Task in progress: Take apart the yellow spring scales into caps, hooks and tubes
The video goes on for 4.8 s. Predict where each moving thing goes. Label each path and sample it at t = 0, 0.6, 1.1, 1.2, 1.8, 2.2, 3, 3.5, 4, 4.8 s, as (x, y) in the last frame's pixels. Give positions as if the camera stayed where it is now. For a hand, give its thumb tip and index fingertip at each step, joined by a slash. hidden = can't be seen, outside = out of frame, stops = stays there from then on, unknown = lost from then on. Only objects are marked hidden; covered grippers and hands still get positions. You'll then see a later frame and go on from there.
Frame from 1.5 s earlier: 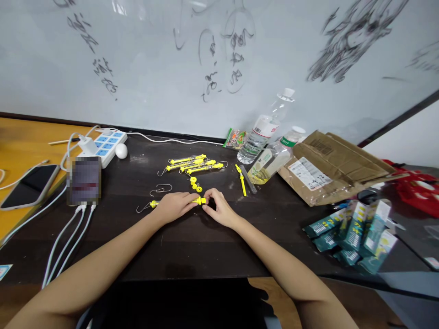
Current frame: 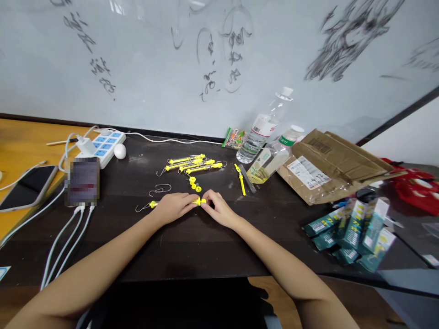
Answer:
small yellow screw cap: (204, 201) (204, 201) (204, 202) (204, 202) (205, 202) (203, 200) (209, 194) (203, 185) stops
right hand: (202, 204)/(204, 204) (202, 202)/(204, 207) (203, 202)/(203, 204) (202, 201)/(205, 209) (202, 203)/(203, 202) (203, 203)/(203, 201) (206, 197)/(209, 199) (202, 186)/(208, 186) (62, 328)/outside (116, 298)/(123, 293)

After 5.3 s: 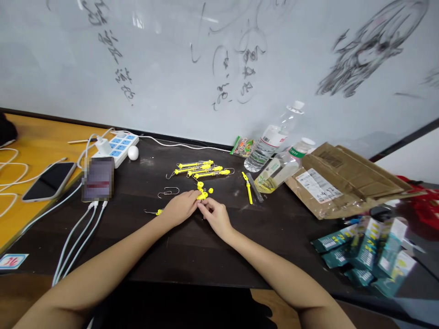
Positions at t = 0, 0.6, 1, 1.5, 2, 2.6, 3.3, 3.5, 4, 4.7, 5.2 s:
yellow spring scale with hook: (181, 204) (182, 203) (180, 204) (182, 205) (183, 207) (183, 207) (183, 209) (183, 208) (182, 208) (187, 215) (189, 215)
wide yellow end cap: (204, 196) (202, 193) (201, 195) (204, 197) (205, 202) (205, 205) (204, 210) (204, 210) (204, 209) (210, 221) (211, 221)
metal wire hanging loop: hidden (205, 202) (203, 205) (203, 208) (205, 212) hidden hidden hidden hidden (201, 198) (183, 194)
clear plastic scale tube: hidden hidden hidden hidden hidden hidden (193, 209) (193, 209) (194, 209) (199, 219) (201, 219)
left hand: (198, 201)/(202, 197) (198, 197)/(202, 192) (197, 198)/(202, 195) (200, 198)/(200, 199) (204, 202)/(196, 212) (204, 205)/(195, 210) (205, 216)/(191, 216) (206, 216)/(192, 214) (205, 215)/(194, 213) (206, 224)/(201, 218) (206, 224)/(202, 219)
right hand: (200, 204)/(201, 208) (199, 203)/(202, 205) (202, 210)/(202, 210) (204, 203)/(205, 204) (204, 205)/(202, 204) (204, 205)/(203, 204) (204, 209)/(201, 210) (204, 208)/(202, 209) (204, 209)/(201, 208) (203, 195)/(199, 191) (186, 191)/(178, 182)

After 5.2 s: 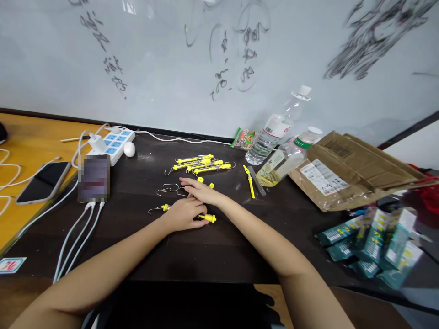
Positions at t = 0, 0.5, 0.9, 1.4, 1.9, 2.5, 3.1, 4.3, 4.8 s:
yellow spring scale with hook: (189, 213) (187, 209) (188, 205) (188, 202) stops
wide yellow end cap: (213, 218) (210, 211) (213, 205) (213, 201) (216, 198) (225, 190) (219, 185) stops
clear plastic scale tube: (202, 217) (200, 210) (201, 206) (200, 202) (198, 200) stops
left hand: (207, 221)/(203, 216) (204, 213)/(204, 207) (206, 209)/(207, 202) (203, 206)/(207, 197) (201, 203)/(203, 198) stops
right hand: (186, 188)/(177, 178) (191, 185)/(181, 181) (208, 208)/(208, 195) (212, 205)/(212, 197) (215, 200)/(216, 196) (222, 191)/(224, 186) (219, 188)/(217, 182) (212, 200)/(210, 199) (214, 194)/(216, 195)

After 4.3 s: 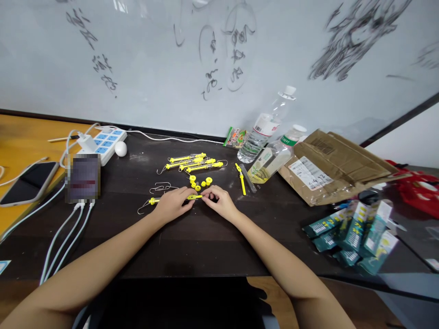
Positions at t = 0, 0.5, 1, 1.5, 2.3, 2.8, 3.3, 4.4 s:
yellow spring scale with hook: (177, 199) (177, 199) (178, 199) (185, 197) (197, 194) (201, 193) (200, 200) (201, 196)
clear plastic scale tube: (190, 197) (190, 197) (190, 197) (193, 194) (204, 190) (206, 190) (205, 194) (208, 188)
left hand: (193, 201)/(196, 195) (193, 199)/(196, 192) (194, 200)/(197, 191) (192, 199)/(195, 189) (195, 198)/(199, 191) (197, 199)/(200, 198) (200, 204)/(204, 207) (200, 200)/(203, 199)
right hand: (204, 198)/(201, 196) (206, 192)/(208, 193) (206, 190)/(203, 187) (204, 194)/(204, 190) (218, 181)/(217, 184) (213, 185)/(206, 185) (216, 185)/(206, 188) (211, 188)/(208, 186)

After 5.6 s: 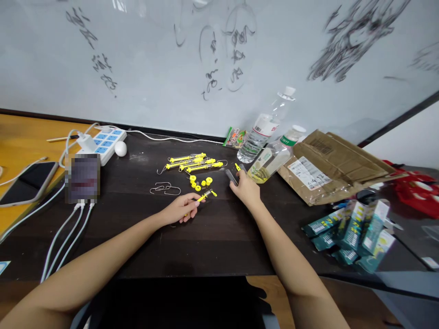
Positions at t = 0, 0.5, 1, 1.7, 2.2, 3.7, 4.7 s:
yellow spring scale with hook: (200, 200) (196, 201) (201, 206) (191, 198) (191, 198) (191, 206) (190, 205)
clear plastic scale tube: (231, 176) (240, 177) (241, 180) stops
yellow plastic inner rod: (239, 171) (240, 173) (244, 180) stops
left hand: (200, 203)/(203, 203) (199, 200)/(204, 192) (198, 209)/(208, 214) (194, 199)/(193, 199) (193, 198)/(196, 194) (203, 216)/(196, 206) (205, 221)/(196, 207)
right hand: (232, 182)/(236, 177) (241, 179)/(241, 177) (223, 182)/(222, 187) (205, 206)/(203, 211) (203, 205)/(204, 206) (202, 199)/(206, 204) (201, 200)/(206, 212)

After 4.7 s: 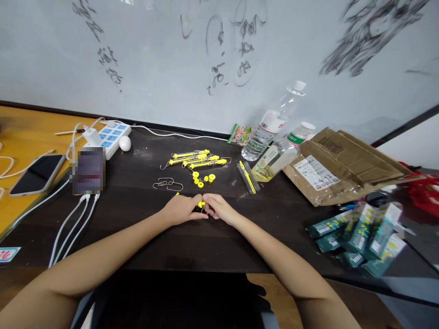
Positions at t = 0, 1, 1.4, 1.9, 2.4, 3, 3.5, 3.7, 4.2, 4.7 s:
yellow spring scale with hook: (192, 201) (184, 198) stops
left hand: (207, 217)/(198, 203) (202, 206)/(192, 200) (202, 203)/(197, 189) (202, 205)/(205, 188) (200, 203)/(204, 187) (200, 199)/(204, 183) (200, 200)/(203, 186) (199, 201)/(203, 186) (198, 200)/(200, 189) (199, 201)/(194, 198)

